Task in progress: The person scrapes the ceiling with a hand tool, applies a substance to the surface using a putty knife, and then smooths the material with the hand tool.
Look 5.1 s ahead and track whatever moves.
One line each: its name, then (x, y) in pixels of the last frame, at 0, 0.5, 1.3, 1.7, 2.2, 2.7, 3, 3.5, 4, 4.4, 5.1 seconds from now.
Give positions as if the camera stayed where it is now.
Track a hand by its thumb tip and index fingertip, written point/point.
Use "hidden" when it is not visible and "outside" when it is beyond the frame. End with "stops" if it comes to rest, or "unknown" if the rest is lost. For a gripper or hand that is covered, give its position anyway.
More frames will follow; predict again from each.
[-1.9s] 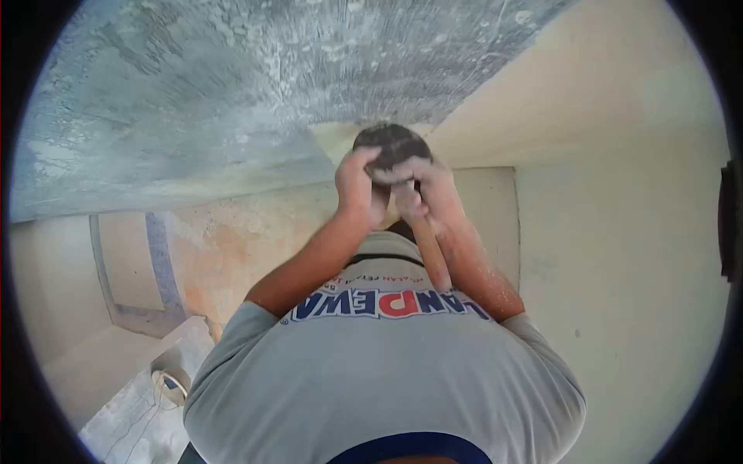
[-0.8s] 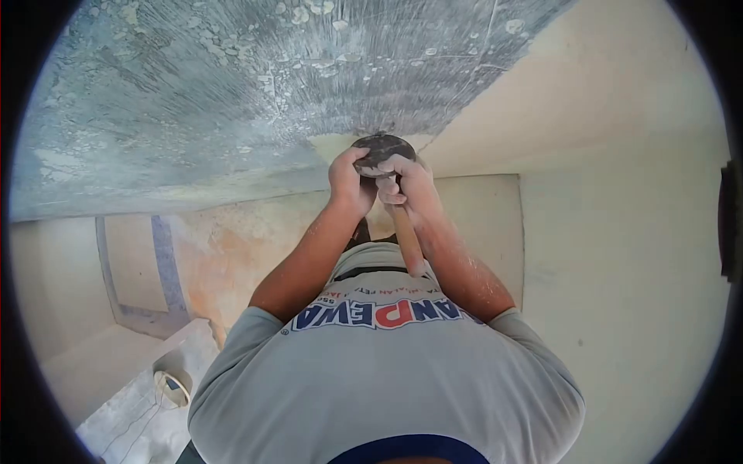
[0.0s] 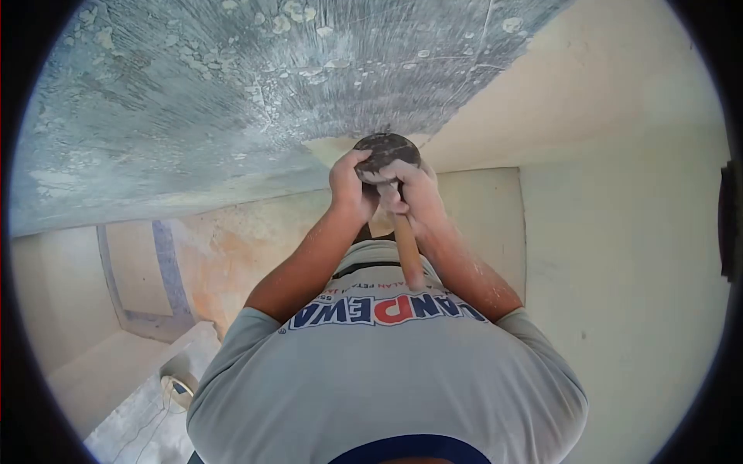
dark oval trowel with wooden handle: (387, 157) (387, 159) (386, 164) (386, 164) (393, 163) (394, 163) (394, 160) (389, 161) (369, 168) (363, 160) (364, 168)
left hand: (361, 152)/(376, 145) (363, 154)/(375, 145) (356, 154)/(372, 148) (355, 154)/(370, 152) (362, 151)/(378, 147) (367, 157)/(379, 148) (364, 158)/(377, 150) (364, 155)/(377, 149) (341, 166)/(363, 160) (340, 159)/(351, 151) (339, 164)/(350, 152)
right hand: (388, 175)/(389, 177) (383, 175)/(381, 173) (386, 182)/(388, 181) (383, 184)/(384, 178) (391, 180)/(390, 177) (390, 185)/(391, 176) (388, 172)/(388, 165) (385, 173)/(385, 174) (370, 186)/(371, 184) (360, 178)/(360, 179) (365, 186)/(365, 183)

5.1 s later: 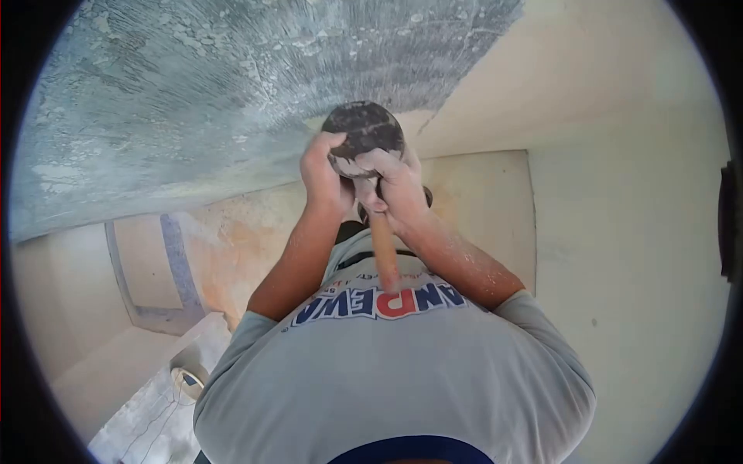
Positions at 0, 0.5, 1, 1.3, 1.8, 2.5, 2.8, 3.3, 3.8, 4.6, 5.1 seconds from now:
dark oval trowel with wooden handle: (363, 139) (460, 210) (513, 243) (507, 251) (499, 262) (350, 243) (359, 214) (387, 163) (365, 161) (362, 147) (361, 150)
left hand: (339, 137)/(349, 125) (360, 142)/(333, 110) (409, 220)/(403, 207) (388, 283)/(378, 276) (416, 261)/(410, 254) (327, 228)/(348, 228) (338, 191)/(354, 186) (372, 146)/(376, 153) (362, 149)/(367, 157) (360, 138)/(361, 150) (359, 141)/(361, 151)
right hand: (364, 156)/(364, 153) (458, 209)/(461, 208) (507, 254)/(502, 254) (520, 331)/(516, 340) (493, 266)/(491, 263) (364, 262)/(364, 236) (368, 244)/(363, 206) (389, 147)/(394, 157) (370, 136)/(375, 153) (370, 125)/(371, 141) (366, 121)/(369, 136)

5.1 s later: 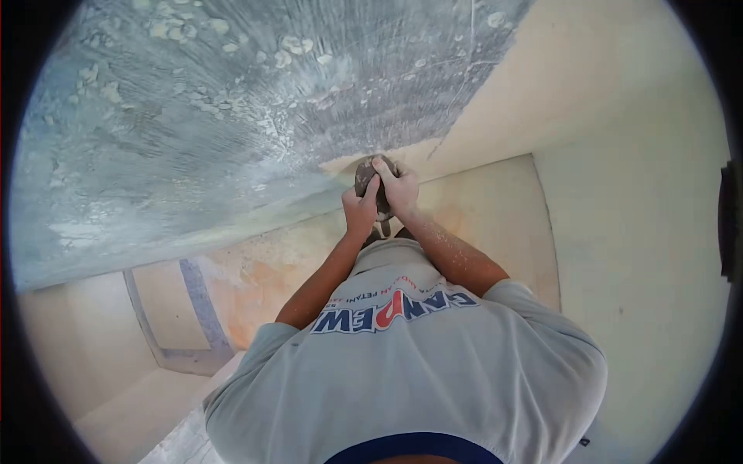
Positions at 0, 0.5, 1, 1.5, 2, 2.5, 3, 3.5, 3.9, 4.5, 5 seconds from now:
right hand: (378, 158)/(383, 171) (377, 166)/(383, 175) (376, 168)/(385, 177) (374, 159)/(378, 167) (375, 160)/(379, 167) (378, 169)/(385, 179) (377, 160)/(383, 166) (375, 156)/(384, 165) (374, 154)/(381, 162) (382, 173)/(386, 183) (381, 163)/(386, 172)

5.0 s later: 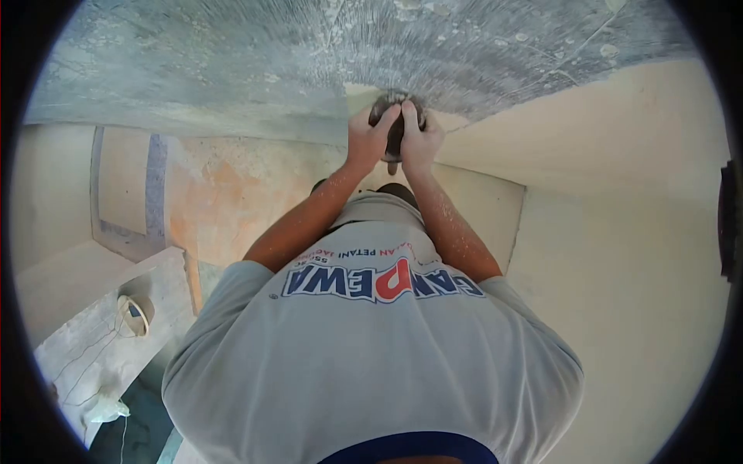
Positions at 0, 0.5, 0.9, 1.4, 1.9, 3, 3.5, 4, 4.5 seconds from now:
dark oval trowel with wooden handle: (397, 128) (399, 135) (402, 132) (402, 133) (410, 141) (425, 138) (440, 139) (424, 132) (420, 134)
left hand: (394, 120)/(391, 121) (399, 115)/(398, 116) (401, 114)/(402, 115) (401, 115)/(401, 116) (395, 115)/(402, 113) (406, 120)/(420, 119) (410, 115)/(427, 115) (405, 113)/(422, 114) (400, 113)/(417, 117)
right hand: (407, 112)/(405, 124) (413, 108)/(412, 130) (415, 109)/(409, 122) (412, 109)/(409, 125) (415, 148)/(421, 138) (432, 153)/(437, 133) (445, 152)/(450, 135) (431, 147)/(436, 128) (427, 150)/(433, 130)

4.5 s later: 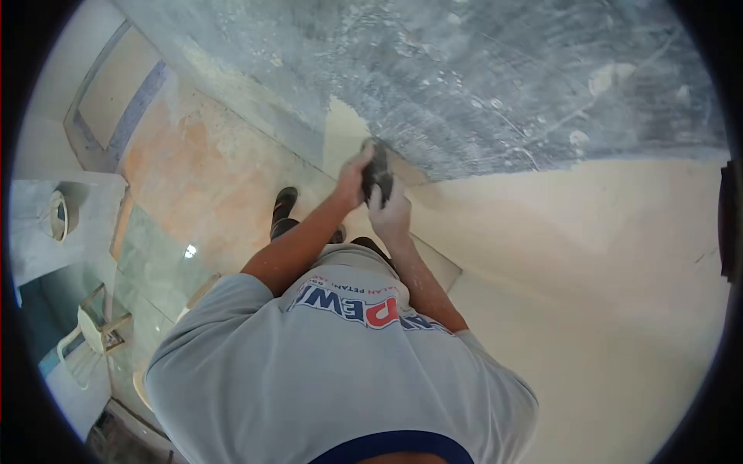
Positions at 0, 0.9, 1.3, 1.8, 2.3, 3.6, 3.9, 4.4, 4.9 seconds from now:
dark oval trowel with wooden handle: (376, 172) (378, 171) (395, 186) (380, 169) (373, 166) (406, 199) (404, 197) (395, 188) (386, 171)
left hand: (368, 146)/(381, 156) (371, 148)/(382, 155) (383, 154)/(395, 164) (367, 141)/(382, 150) (368, 143)/(382, 153) (400, 169)/(412, 178) (397, 168)/(407, 177) (387, 159)/(399, 169) (382, 146)/(399, 160)
right hand: (376, 188)/(390, 174) (383, 190)/(398, 177) (396, 198)/(410, 185) (383, 187)/(398, 170) (378, 188)/(392, 173) (402, 207)/(416, 194) (403, 210)/(417, 199) (396, 204)/(407, 191) (393, 193)/(404, 178)

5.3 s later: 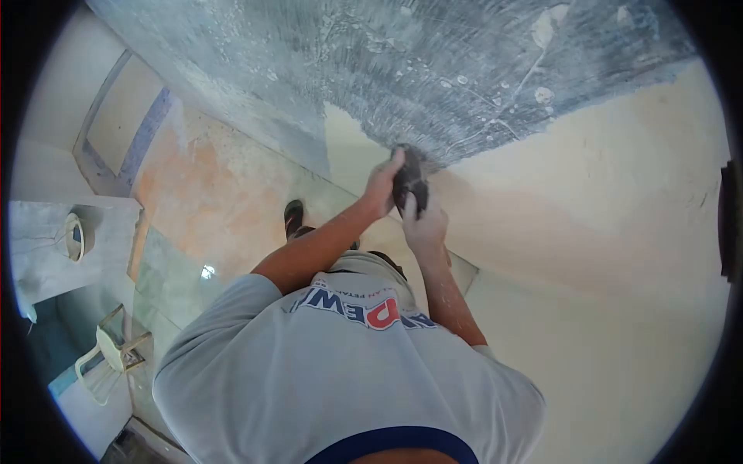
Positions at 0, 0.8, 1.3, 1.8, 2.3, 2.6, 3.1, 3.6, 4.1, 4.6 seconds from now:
dark oval trowel with wooden handle: (410, 181) (379, 167) (377, 167) (384, 173) (357, 154) (359, 199) (342, 179) (337, 162) (347, 160) (346, 165)
left hand: (389, 147)/(408, 158) (371, 139)/(387, 149) (359, 135)/(378, 143) (366, 145)/(379, 153) (343, 131)/(357, 137) (352, 174)/(358, 175) (347, 158)/(345, 169) (345, 151)/(345, 160) (352, 153)/(353, 158) (348, 161)/(349, 163)
right hand: (404, 192)/(416, 177) (381, 180)/(390, 160) (378, 177)/(389, 161) (384, 186)/(397, 170) (361, 168)/(372, 155) (371, 200)/(379, 190) (354, 171)/(353, 179) (353, 150)/(349, 160) (363, 147)/(357, 158) (360, 151)/(359, 159)

